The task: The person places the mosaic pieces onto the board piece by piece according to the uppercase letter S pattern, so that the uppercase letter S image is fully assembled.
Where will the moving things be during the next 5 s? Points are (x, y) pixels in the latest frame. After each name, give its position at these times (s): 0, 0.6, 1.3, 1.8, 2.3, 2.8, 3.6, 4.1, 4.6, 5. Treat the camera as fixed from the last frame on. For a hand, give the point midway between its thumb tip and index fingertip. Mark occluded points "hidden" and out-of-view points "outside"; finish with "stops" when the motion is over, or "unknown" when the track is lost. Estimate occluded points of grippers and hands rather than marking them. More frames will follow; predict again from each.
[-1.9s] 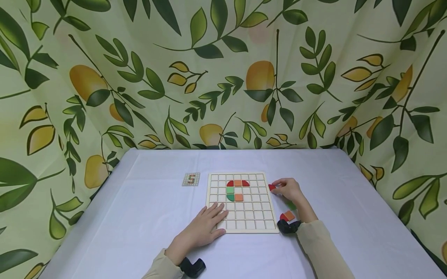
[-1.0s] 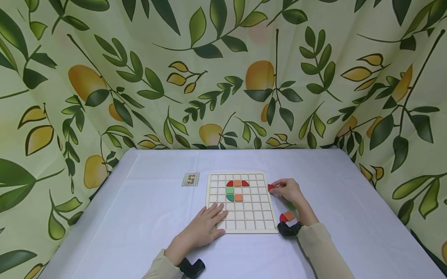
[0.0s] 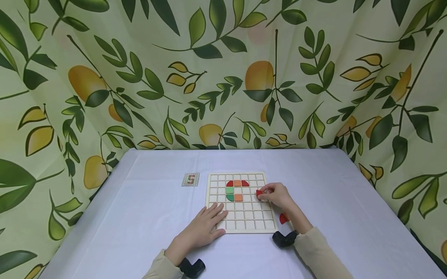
red quarter-circle tile: (259, 193) (251, 197) (248, 197) stops
right hand: (262, 196) (254, 199) (250, 200) (249, 200) (248, 201) (248, 200) (255, 198) (264, 200) (276, 204) (284, 204)

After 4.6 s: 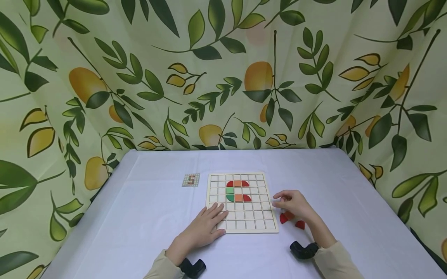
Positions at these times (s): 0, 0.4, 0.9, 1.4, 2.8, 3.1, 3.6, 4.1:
light green square tile: (291, 205) (291, 205) (291, 205) (291, 205) (288, 202) (284, 201) (280, 200) (275, 202)
right hand: (276, 204) (284, 204) (290, 206) (296, 208) (294, 205) (290, 204) (286, 204) (280, 204)

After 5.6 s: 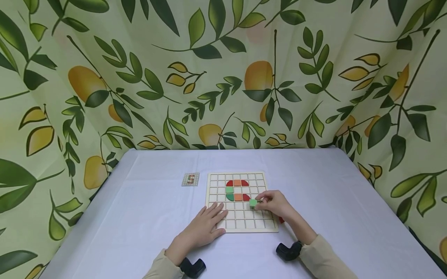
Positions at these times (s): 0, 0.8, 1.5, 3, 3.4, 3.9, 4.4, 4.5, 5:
right hand: (258, 206) (253, 208) (252, 208) (271, 203) (277, 206) (284, 210) (290, 220) (293, 221) (302, 226)

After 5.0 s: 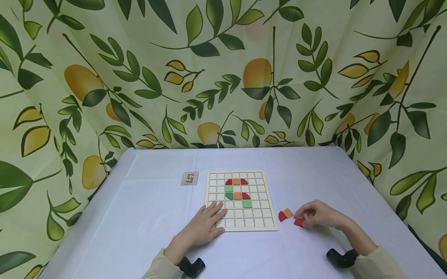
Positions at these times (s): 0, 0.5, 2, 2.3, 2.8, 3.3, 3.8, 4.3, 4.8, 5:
red quarter-circle tile: (298, 222) (298, 223) (294, 220) (289, 216) (282, 212) (276, 210) (270, 209) (265, 209) (259, 210) (258, 211)
right hand: (301, 224) (302, 227) (298, 223) (293, 219) (286, 215) (279, 214) (273, 213) (268, 214) (262, 216) (261, 217)

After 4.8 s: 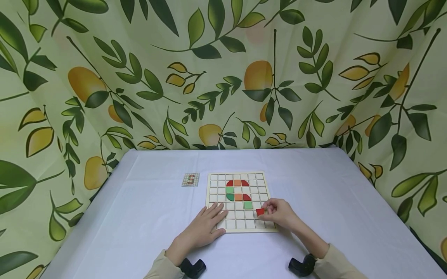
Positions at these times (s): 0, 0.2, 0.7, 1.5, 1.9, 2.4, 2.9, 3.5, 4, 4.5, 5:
red quarter-circle tile: (260, 212) (259, 212) (255, 213) (252, 215) (252, 214) (250, 214) stops
right hand: (263, 217) (262, 218) (258, 219) (258, 219) (256, 217) (253, 217) (251, 217) (254, 217) (263, 214) (274, 213) (283, 215)

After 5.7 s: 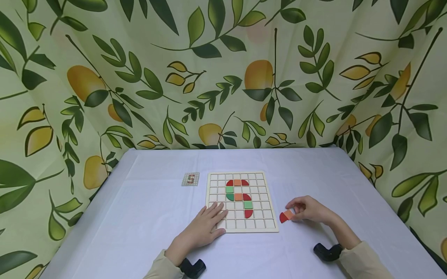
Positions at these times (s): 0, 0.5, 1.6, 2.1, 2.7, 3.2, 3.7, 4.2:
orange square tile: (288, 214) (289, 214) (289, 211) (283, 212) (275, 211) (267, 210) (261, 209) (256, 209)
right hand: (291, 217) (293, 217) (294, 215) (289, 216) (280, 216) (271, 214) (266, 213) (260, 213)

